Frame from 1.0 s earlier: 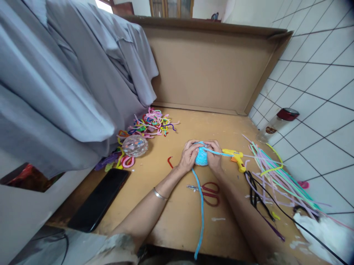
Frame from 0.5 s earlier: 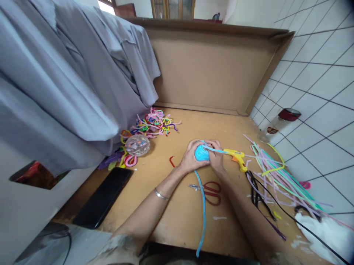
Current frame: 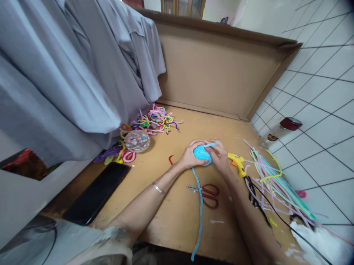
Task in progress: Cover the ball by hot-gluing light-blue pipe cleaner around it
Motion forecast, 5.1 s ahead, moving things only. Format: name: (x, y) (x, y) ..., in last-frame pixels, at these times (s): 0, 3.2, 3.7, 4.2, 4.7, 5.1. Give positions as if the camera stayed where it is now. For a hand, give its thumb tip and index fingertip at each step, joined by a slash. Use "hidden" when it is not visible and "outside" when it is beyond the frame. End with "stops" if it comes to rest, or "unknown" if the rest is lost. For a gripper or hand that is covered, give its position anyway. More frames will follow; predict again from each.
left hand: (207, 162)/(205, 145) (209, 156)/(207, 143) (210, 156)/(208, 143) (209, 154)/(207, 142) (209, 158)/(207, 144) (209, 161)/(209, 146)

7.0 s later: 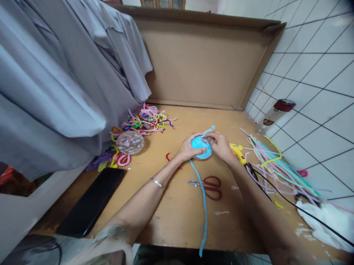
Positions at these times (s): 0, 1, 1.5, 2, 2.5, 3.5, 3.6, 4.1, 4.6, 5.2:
yellow hot glue gun: (237, 151) (231, 146) (225, 123) (218, 127) (221, 123) (225, 120) stops
left hand: (206, 150)/(203, 135) (202, 143)/(196, 133) (204, 147)/(199, 134) (206, 149)/(201, 135) stops
right hand: (209, 139)/(202, 138) (231, 150)/(236, 148) (226, 130)/(231, 128) (223, 133)/(226, 131) (224, 132)/(228, 129) (224, 133)/(227, 130) (223, 133)/(226, 130) (224, 134)/(226, 131) (223, 134)/(226, 130) (226, 133)/(228, 130)

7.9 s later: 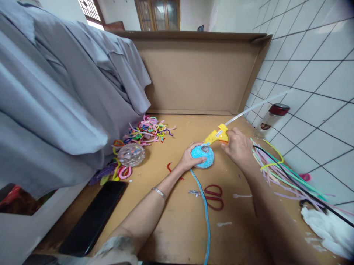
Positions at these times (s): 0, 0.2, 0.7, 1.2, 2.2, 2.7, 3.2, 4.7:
yellow hot glue gun: (218, 135) (218, 135) (219, 135) (226, 133) hidden hidden hidden (233, 151)
right hand: (223, 142)/(225, 138) (223, 142)/(225, 138) (224, 143)/(225, 140) (224, 140)/(228, 141) (205, 146)/(203, 148) (206, 146)/(205, 148) (204, 148)/(205, 148) (204, 149)/(203, 149)

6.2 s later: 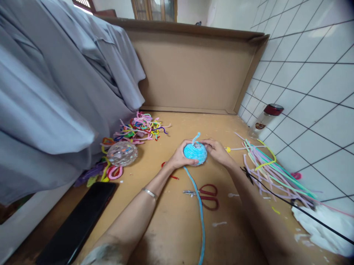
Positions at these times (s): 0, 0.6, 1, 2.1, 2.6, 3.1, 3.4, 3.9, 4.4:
left hand: (198, 162)/(194, 144) (200, 163)/(197, 144) (202, 160)/(197, 143) (202, 156)/(195, 142) (203, 158)/(197, 143) stops
right hand: (205, 146)/(197, 144) (206, 146)/(197, 143) (206, 146)/(198, 142) (201, 150)/(190, 145) (197, 150)/(193, 146) (196, 151)/(193, 146) (195, 151)/(194, 145) (198, 154)/(199, 140) (197, 154)/(199, 142)

